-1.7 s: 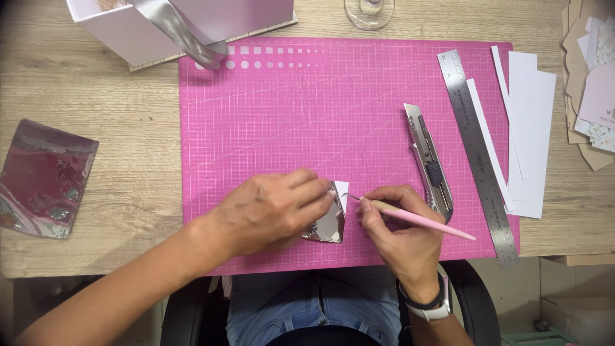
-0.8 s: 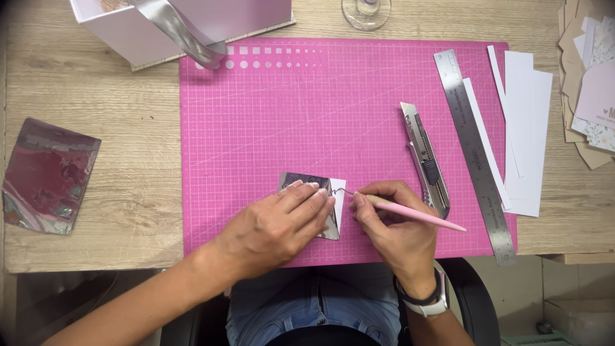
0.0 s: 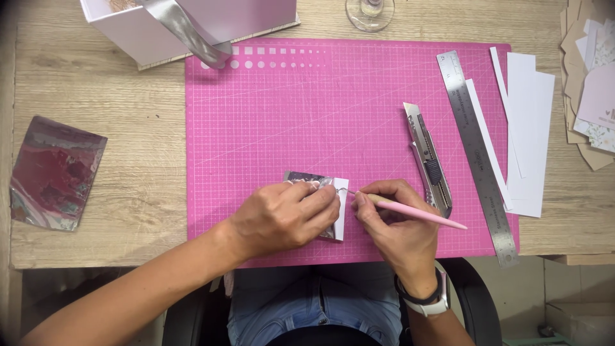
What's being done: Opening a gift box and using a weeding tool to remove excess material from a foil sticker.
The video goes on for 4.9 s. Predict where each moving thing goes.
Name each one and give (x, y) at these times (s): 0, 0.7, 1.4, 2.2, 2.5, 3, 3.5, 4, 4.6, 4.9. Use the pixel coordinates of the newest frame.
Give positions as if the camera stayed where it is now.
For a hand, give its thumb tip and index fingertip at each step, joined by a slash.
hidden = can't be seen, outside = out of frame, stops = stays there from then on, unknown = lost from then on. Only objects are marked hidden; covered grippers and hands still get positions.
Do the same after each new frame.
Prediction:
pink weeding tool: (406, 209) (402, 202) (394, 197) (383, 189) (383, 189) (382, 202) (383, 203) (383, 202) (384, 190) (383, 190)
silver foil piece: (312, 200) (313, 206) (307, 208) (298, 208) stops
white backing card with foil lettering: (340, 207) (337, 209) (332, 208) (324, 210) stops
left hand: (333, 208)/(334, 204) (316, 205)/(319, 203) (303, 195)/(304, 201) (284, 196)/(285, 202) (284, 200)/(287, 202) (290, 200)/(300, 202) (293, 201)/(303, 201) (295, 202)/(305, 202) (290, 198)/(295, 202) (285, 198)/(286, 204)
right hand: (358, 191)/(362, 193) (350, 191)/(355, 190) (345, 190)/(349, 187) (337, 189)/(340, 186) (337, 187)/(342, 184) (334, 186)/(340, 183) (334, 186)/(340, 183) (335, 186)/(339, 186) (335, 181)/(340, 183) (336, 180)/(342, 182)

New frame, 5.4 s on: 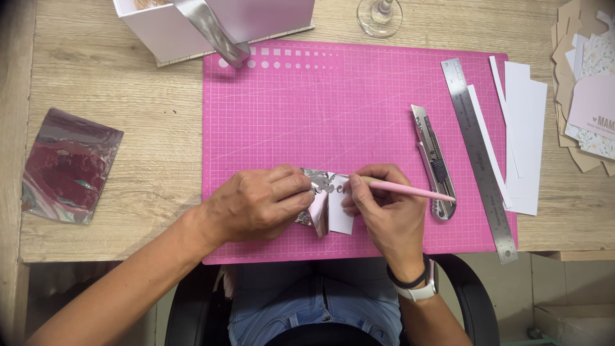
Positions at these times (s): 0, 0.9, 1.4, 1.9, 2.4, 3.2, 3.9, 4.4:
pink weeding tool: (396, 187) (362, 228) (384, 221) (392, 194) (391, 199) (389, 199) (358, 233) (406, 208)
silver foil piece: (316, 203) (317, 204) (316, 204) (316, 204) (316, 202) (316, 204) (315, 205) (335, 193)
white backing card with foil lettering: (338, 205) (338, 207) (339, 205) (337, 205) (337, 205) (336, 206) (337, 206) (359, 186)
left hand: (305, 197)/(308, 200) (305, 199)/(307, 203) (306, 200)/(309, 201) (305, 200)/(309, 201) (306, 198)/(306, 201) (304, 198)/(305, 203) (299, 201)/(307, 200) (313, 197)/(318, 192)
right hand: (350, 176)/(354, 177) (344, 208)/(342, 200) (360, 199)/(354, 182) (346, 180)/(342, 176) (344, 182)/(341, 177) (347, 178)/(342, 173) (344, 207)/(337, 197) (380, 192)/(365, 169)

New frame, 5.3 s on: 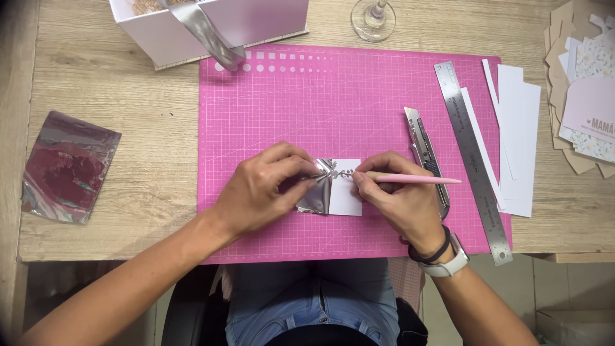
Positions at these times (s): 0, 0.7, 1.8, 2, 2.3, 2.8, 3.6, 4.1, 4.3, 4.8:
pink weeding tool: (401, 178) (400, 177) (393, 155) (390, 156) (390, 157) (390, 155) (390, 155) (394, 157) (386, 157) (365, 160)
silver foil piece: (314, 190) (310, 191) (308, 190) (308, 190) (309, 190) (305, 190) (298, 191) (290, 191) (288, 191) (279, 193)
white backing card with foil lettering: (342, 188) (340, 188) (337, 189) (337, 189) (337, 189) (337, 189) (335, 189) (329, 190) (324, 191) (320, 192)
left hand: (311, 183)/(314, 177) (306, 183)/(309, 176) (299, 183)/(304, 177) (299, 182)/(305, 176) (299, 183)/(305, 176) (295, 182)/(300, 174) (283, 182)/(290, 174) (277, 183)/(280, 175) (275, 184)/(279, 176) (264, 184)/(270, 177)
right hand: (355, 174)/(358, 168) (352, 172)/(357, 168) (344, 158)/(346, 155) (343, 159)/(345, 156) (344, 158)/(346, 156) (344, 161)/(346, 159) (342, 163)/(344, 161) (339, 164)/(343, 160) (332, 166)/(334, 161) (320, 170)/(323, 164)

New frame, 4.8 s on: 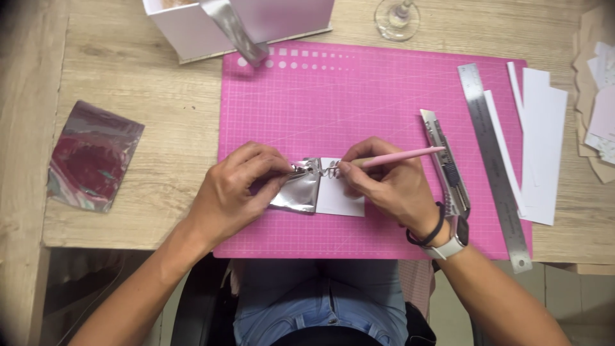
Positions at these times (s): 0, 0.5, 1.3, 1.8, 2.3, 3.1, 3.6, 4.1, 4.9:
pink weeding tool: (386, 159) (385, 159) (383, 158) (382, 157) (385, 159) (388, 147) (383, 148) (399, 161) (398, 163)
silver foil piece: (298, 188) (293, 188) (293, 187) (291, 187) (292, 186) (280, 184) (291, 188) (305, 197) (300, 196)
white backing card with foil lettering: (338, 189) (333, 188) (334, 186) (334, 185) (334, 186) (323, 183) (332, 186) (351, 199) (348, 198)
left hand: (283, 178)/(289, 172) (277, 178)/(282, 173) (276, 175)/(281, 171) (274, 175)/(278, 170) (271, 173)/(276, 168) (261, 176)/(267, 170) (267, 183)/(274, 177) (283, 187)/(290, 182) (280, 182)/(285, 178)

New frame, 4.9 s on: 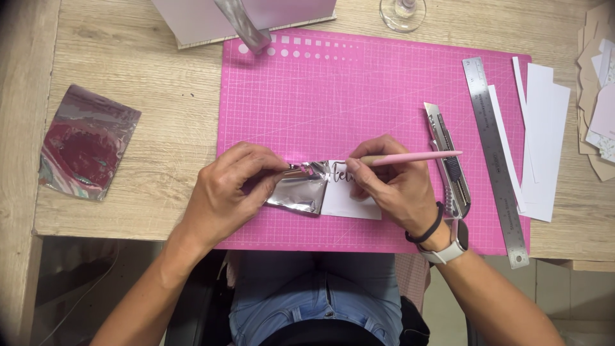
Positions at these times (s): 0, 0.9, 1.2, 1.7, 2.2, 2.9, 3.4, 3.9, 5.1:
pink weeding tool: (400, 158) (398, 161) (395, 158) (395, 158) (427, 152) (450, 186) (432, 241) (419, 233) (360, 208)
silver foil piece: (300, 189) (301, 189) (300, 187) (294, 187) (275, 174) (356, 200) (370, 276) (312, 198) (246, 170)
white backing card with foil lettering: (349, 191) (349, 191) (349, 191) (347, 191) (354, 188) (360, 180) stops
left hand: (280, 175)/(285, 170) (279, 176)/(284, 171) (278, 175)/(283, 170) (270, 173)/(275, 167) (246, 173)/(246, 161) (331, 202)/(336, 163) (362, 278)/(376, 251) (308, 217)/(288, 187) (239, 197)/(219, 135)
right hand: (348, 163)/(351, 158) (348, 163)/(349, 157) (347, 164)/(349, 160) (346, 166)/(347, 162) (382, 143)/(375, 131) (384, 198)/(417, 151) (379, 270)/(403, 216) (340, 227)/(355, 204) (325, 180)/(312, 161)

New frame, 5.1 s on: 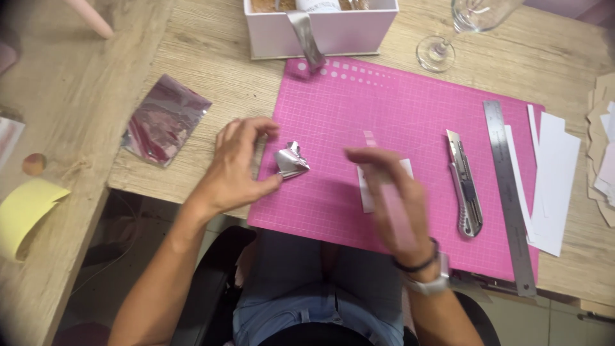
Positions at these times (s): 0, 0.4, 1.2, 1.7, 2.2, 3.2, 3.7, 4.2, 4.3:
pink weeding tool: (391, 197) (505, 209) (429, 220) (418, 227) (427, 217) (378, 188) (463, 181) (438, 207) (436, 206)
left hand: (281, 185)/(276, 129) (370, 234)/(375, 186) (378, 254)/(380, 188) (380, 253)/(379, 189) (379, 250)/(378, 189) (378, 251)/(376, 196) (378, 250)/(377, 190) (387, 240)/(384, 182) (389, 237)/(385, 182)
right hand: (365, 170)/(356, 153) (475, 197)/(473, 194) (389, 194)/(396, 191) (384, 197)/(391, 198) (387, 196)/(394, 193) (342, 182)/(337, 168) (419, 163)/(412, 154) (397, 186)/(403, 182) (396, 186)/(402, 181)

